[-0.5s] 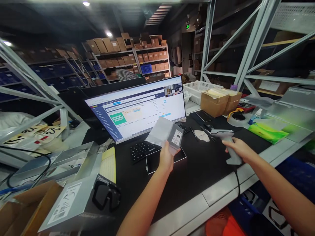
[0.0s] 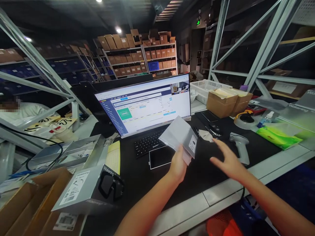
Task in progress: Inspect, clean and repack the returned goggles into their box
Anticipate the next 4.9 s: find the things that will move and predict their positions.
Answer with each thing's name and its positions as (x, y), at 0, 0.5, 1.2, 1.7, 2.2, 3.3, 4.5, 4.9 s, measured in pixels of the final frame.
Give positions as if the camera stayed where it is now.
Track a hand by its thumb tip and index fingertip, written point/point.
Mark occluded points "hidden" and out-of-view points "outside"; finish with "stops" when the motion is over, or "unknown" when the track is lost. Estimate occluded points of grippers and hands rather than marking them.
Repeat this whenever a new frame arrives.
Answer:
translucent plastic packaging sleeve with label: (179, 136) (198, 146) (241, 110) (292, 70) (267, 104) stops
silver box tray: (161, 157) (161, 157) (161, 157) (161, 157) (161, 157) (172, 156) (163, 146) (163, 146)
black goggles case: (161, 156) (161, 156) (161, 156) (161, 156) (161, 156) (161, 146) (189, 163) (186, 166)
left hand: (181, 143)/(187, 140) (197, 156)/(204, 153) (184, 156)/(179, 148) unknown
right hand: (212, 154)/(213, 139) (203, 168)/(199, 149) (278, 107)/(275, 111) (302, 71)/(304, 71) (234, 96)/(234, 94) (182, 167)/(181, 138) (186, 150)/(183, 142) (196, 171)/(197, 168)

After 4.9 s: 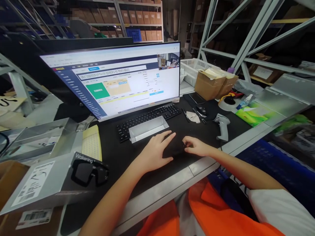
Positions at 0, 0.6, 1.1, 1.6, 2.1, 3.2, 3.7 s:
black goggles case: (173, 146) (171, 143) (156, 152) (154, 152) hidden (162, 144) (160, 146)
left hand: (171, 158)/(176, 133) (171, 156)/(169, 139) (151, 160)/(151, 158) (149, 156)/(145, 166) (167, 147)/(166, 153) (150, 155)/(145, 162) (155, 158)/(154, 164)
right hand: (184, 150)/(184, 147) (175, 141)/(171, 135) (157, 156)/(155, 141) (157, 155)/(154, 141) (161, 149)/(156, 144) (172, 136)/(177, 143) (170, 134)/(175, 141)

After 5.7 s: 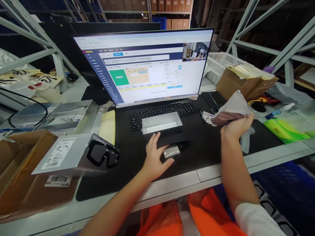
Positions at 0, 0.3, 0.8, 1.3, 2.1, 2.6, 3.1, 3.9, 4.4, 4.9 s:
black goggles case: (172, 147) (171, 145) (174, 139) (162, 118) (166, 120) (159, 123) stops
grey drawstring pouch: (231, 109) (212, 114) (214, 114) (214, 114) (210, 116) (200, 123) (179, 136) (175, 158) (171, 151) (169, 136)
left hand: (172, 158)/(169, 145) (164, 151)/(167, 151) (166, 153)/(158, 159) (158, 127)/(147, 126) (160, 131)/(158, 124) (189, 140)/(192, 133) (171, 126)/(171, 121) (169, 145)/(164, 144) (166, 135)/(165, 138) (163, 130)/(167, 129)
right hand: (245, 111)/(240, 110) (225, 110)/(221, 112) (224, 112)/(222, 111) (220, 110)/(217, 107) (215, 111)/(214, 109) (199, 117)/(197, 118) (197, 129)/(196, 124) (182, 140)/(186, 142) (177, 135)/(184, 141) (177, 129)/(183, 138)

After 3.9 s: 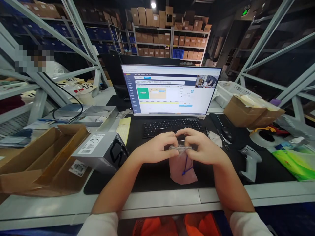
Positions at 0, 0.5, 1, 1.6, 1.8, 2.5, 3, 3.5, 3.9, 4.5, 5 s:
grey drawstring pouch: (182, 164) (180, 157) (179, 145) (179, 145) (178, 146) (197, 126) (197, 123) (179, 139) (185, 137) (189, 136) (189, 136)
white protective sleeve: hidden hidden hidden hidden hidden hidden hidden (230, 119) (225, 120) (208, 123) (190, 126)
left hand: (178, 153)/(173, 151) (176, 144)/(174, 147) (174, 139)/(177, 140) (178, 140)/(175, 143) (176, 137)/(174, 136) (174, 128)/(174, 127) (173, 125)/(170, 130) (166, 128)/(167, 126) (178, 135)/(175, 141) (183, 134)/(183, 133) (174, 124)/(174, 128)
right hand: (189, 150)/(193, 152) (185, 146)/(191, 152) (186, 141)/(190, 149) (182, 143)/(178, 138) (182, 136)/(183, 144) (212, 111)/(207, 113) (221, 107)/(213, 109) (264, 107)/(252, 112) (256, 106)/(244, 110) (239, 105)/(226, 110) (212, 110)/(203, 115)

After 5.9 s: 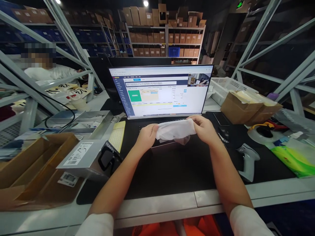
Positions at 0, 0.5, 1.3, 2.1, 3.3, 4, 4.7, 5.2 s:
white protective sleeve: (175, 130) (171, 126) (180, 120) (170, 125) (171, 136) stops
black-framed clear goggles: hidden (194, 122) (192, 124) (173, 130) (188, 129) (171, 136) (175, 135) (159, 127)
left hand: (157, 125)/(160, 127) (151, 128)/(150, 135) (174, 140)/(171, 145) (161, 128)/(162, 129) (166, 138)/(164, 142) (160, 137)/(157, 146) (156, 138)/(161, 142) (162, 133)/(158, 120)
right hand: (191, 122)/(187, 124) (207, 113)/(206, 116) (202, 115)/(200, 117) (187, 121)/(187, 124) (211, 121)/(207, 121) (183, 128)/(183, 128) (189, 116)/(185, 122) (183, 121)/(174, 125)

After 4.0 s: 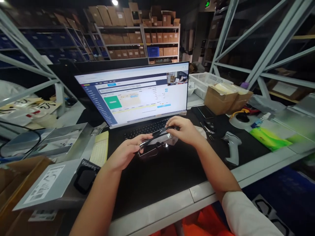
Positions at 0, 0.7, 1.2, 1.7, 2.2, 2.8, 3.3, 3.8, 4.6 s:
black-framed clear goggles: (156, 140) (159, 138) (142, 133) (140, 132) (139, 137) (136, 141) (138, 137) (143, 134) (144, 135)
beige cleaning cloth: (201, 132) (201, 132) (201, 132) (196, 131) (198, 119) (143, 140) (151, 131) (154, 127) (161, 127)
left hand: (143, 144)/(143, 154) (137, 146)/(145, 149) (146, 139)/(139, 125) (134, 136)/(123, 123) (132, 139)/(135, 126) (136, 141)/(138, 132) (134, 140)/(134, 131) (134, 138)/(135, 130) (139, 140)/(140, 131)
right hand: (167, 129)/(168, 129) (172, 116)/(169, 123) (166, 122)/(158, 127) (193, 130)/(195, 130) (202, 110)/(203, 113) (145, 156)/(143, 158) (154, 148)/(151, 151) (157, 144)/(155, 147) (158, 143)/(156, 131)

